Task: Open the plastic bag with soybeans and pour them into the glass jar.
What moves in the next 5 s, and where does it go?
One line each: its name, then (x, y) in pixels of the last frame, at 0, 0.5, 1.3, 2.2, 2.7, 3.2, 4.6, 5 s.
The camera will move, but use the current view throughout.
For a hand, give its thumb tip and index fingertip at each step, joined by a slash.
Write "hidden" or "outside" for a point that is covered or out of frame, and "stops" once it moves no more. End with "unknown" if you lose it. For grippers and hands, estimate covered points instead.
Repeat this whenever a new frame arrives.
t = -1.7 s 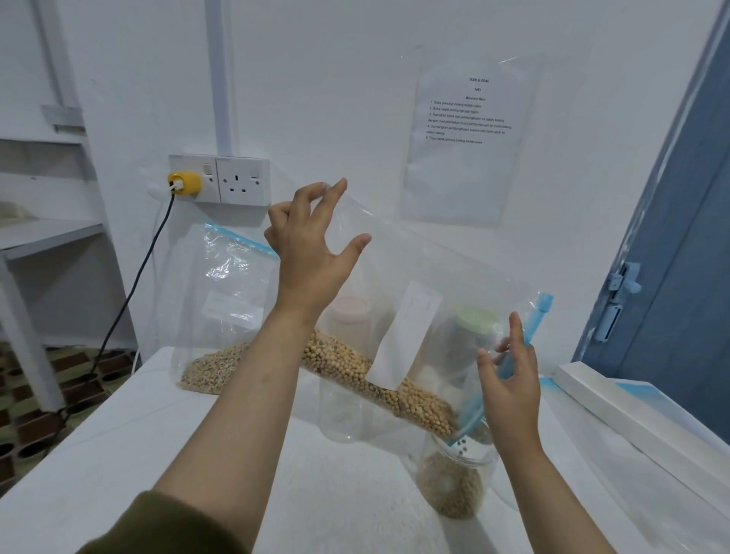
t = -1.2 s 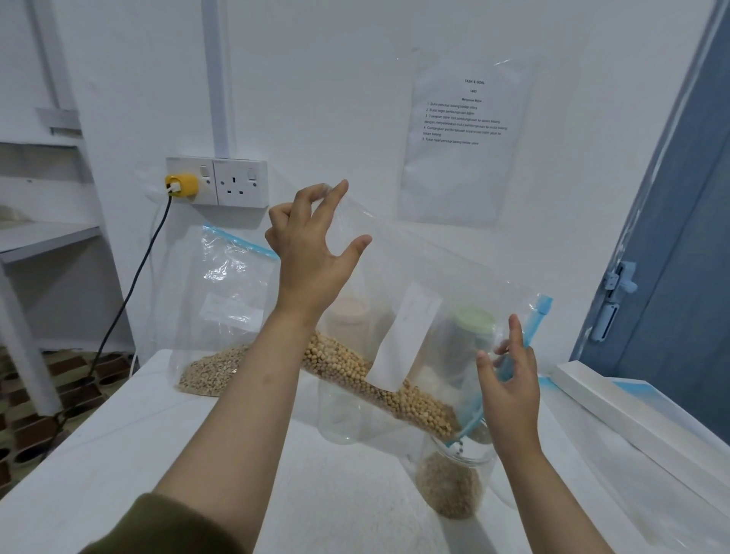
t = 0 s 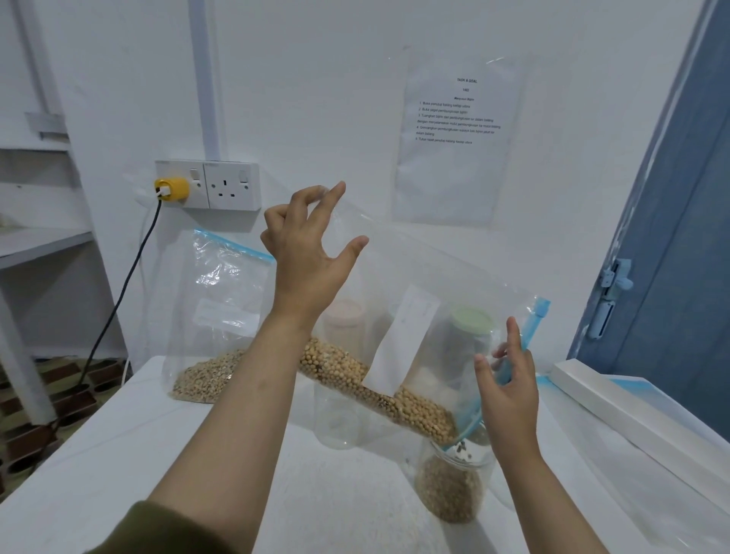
left hand: (367, 236)/(340, 186) (369, 234)/(344, 183) (372, 233)/(346, 184) (374, 234)/(351, 184) (378, 233)/(354, 182) (379, 232)/(355, 181) (384, 230)/(364, 178) (385, 230)/(364, 178)

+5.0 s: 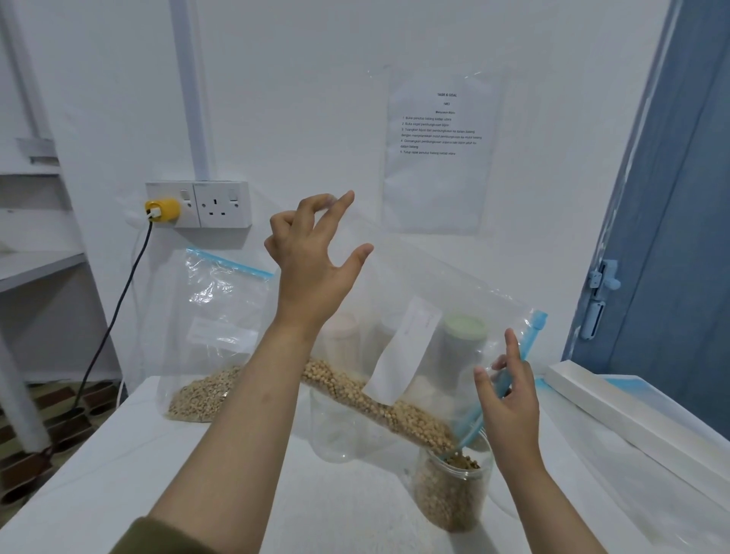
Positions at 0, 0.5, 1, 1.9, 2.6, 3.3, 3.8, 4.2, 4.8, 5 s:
left hand: (371, 244)/(349, 195) (374, 243)/(352, 194) (373, 242)/(351, 192) (379, 240)/(358, 190) (377, 239)/(360, 190) (377, 240)/(360, 191) (377, 240)/(360, 190) (376, 240)/(359, 190) (380, 241)/(363, 192) (382, 242)/(365, 193)

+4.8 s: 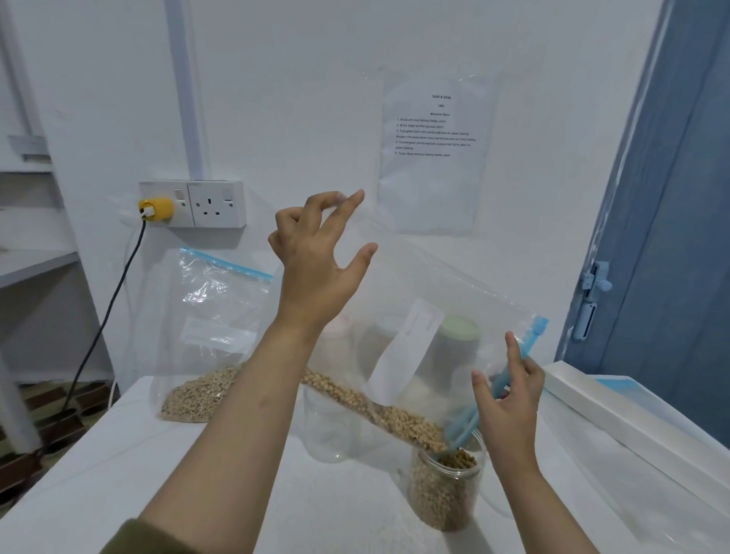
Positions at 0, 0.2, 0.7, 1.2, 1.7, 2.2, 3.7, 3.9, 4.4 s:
left hand: (373, 242)/(356, 192) (375, 243)/(358, 193) (378, 244)/(364, 195) (377, 247)/(363, 197) (363, 296)/(333, 247) (345, 364)/(289, 329) (335, 358)/(285, 318) (334, 359)/(284, 316) (330, 350)/(279, 317)
right hand: (475, 368)/(507, 331) (476, 372)/(507, 338) (462, 335)/(458, 302) (448, 319)/(446, 280) (444, 328)/(459, 285) (442, 334)/(457, 289) (454, 324)/(472, 278) stops

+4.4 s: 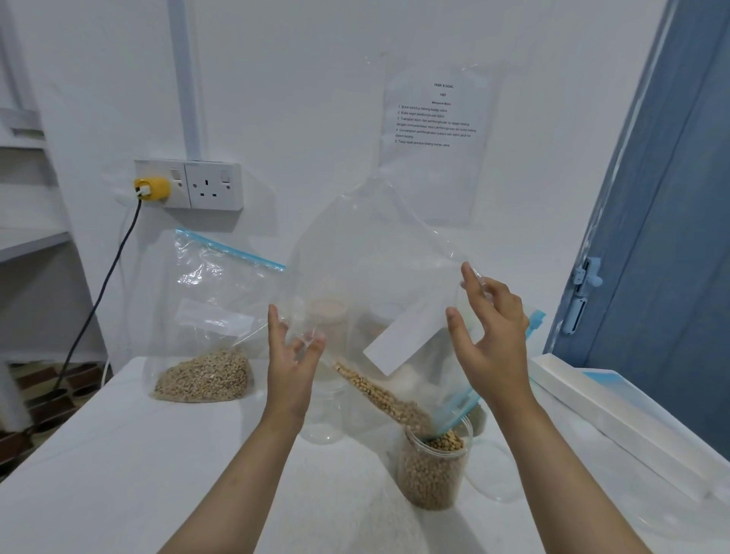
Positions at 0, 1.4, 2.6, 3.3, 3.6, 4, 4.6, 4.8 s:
clear zip bag of soybeans with blue seal: (404, 311) (409, 306) (412, 306) (419, 308) (421, 309) (439, 317) (473, 321) (474, 321)
left hand: (324, 334)/(274, 300) (324, 333)/(284, 288) (327, 327)/(287, 280) (335, 322)/(298, 273) (347, 315)/(309, 266) (372, 308)/(347, 265) (419, 352)/(402, 307) (420, 349)/(403, 302)
right hand: (452, 308)/(467, 264) (470, 307)/(487, 268) (472, 306)/(499, 266) (485, 314)/(512, 273) (495, 322)/(505, 285) (507, 334)/(516, 296) (530, 346)/(549, 310) (530, 345)/(547, 308)

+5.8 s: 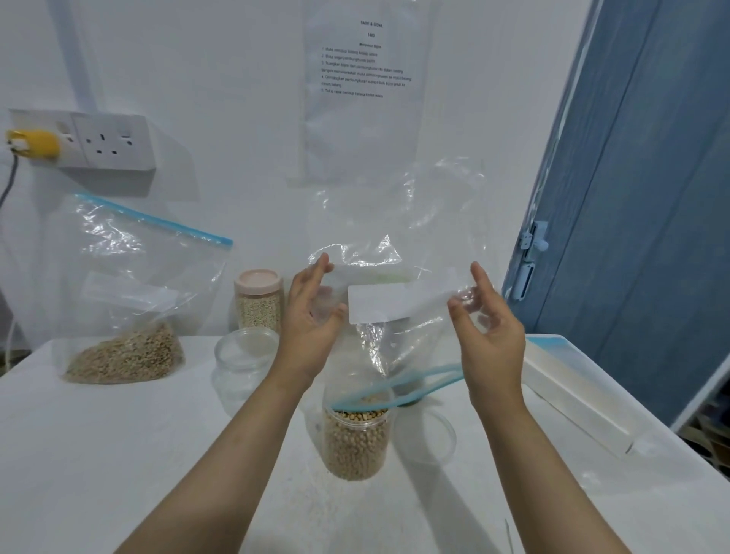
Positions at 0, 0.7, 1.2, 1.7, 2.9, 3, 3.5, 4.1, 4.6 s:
clear zip bag of soybeans with blue seal: (397, 286) (405, 314) (405, 321) (421, 329) (541, 303) (558, 315) (565, 360) (560, 348) (549, 373)
left hand: (340, 307)/(326, 253) (350, 386)/(332, 319) (346, 375)/(350, 318) (372, 340)/(366, 306) (453, 319)/(468, 320) (452, 320)/(456, 326) (514, 385)/(533, 354) (498, 306)/(455, 265) (493, 348)/(482, 328)
right hand: (450, 299)/(474, 261) (450, 300)/(468, 264) (439, 295)/(457, 254) (476, 303)/(514, 267) (606, 261)/(634, 219) (590, 268)/(600, 233) (578, 290)/(577, 277) (592, 308)/(624, 252) (590, 323)/(605, 290)

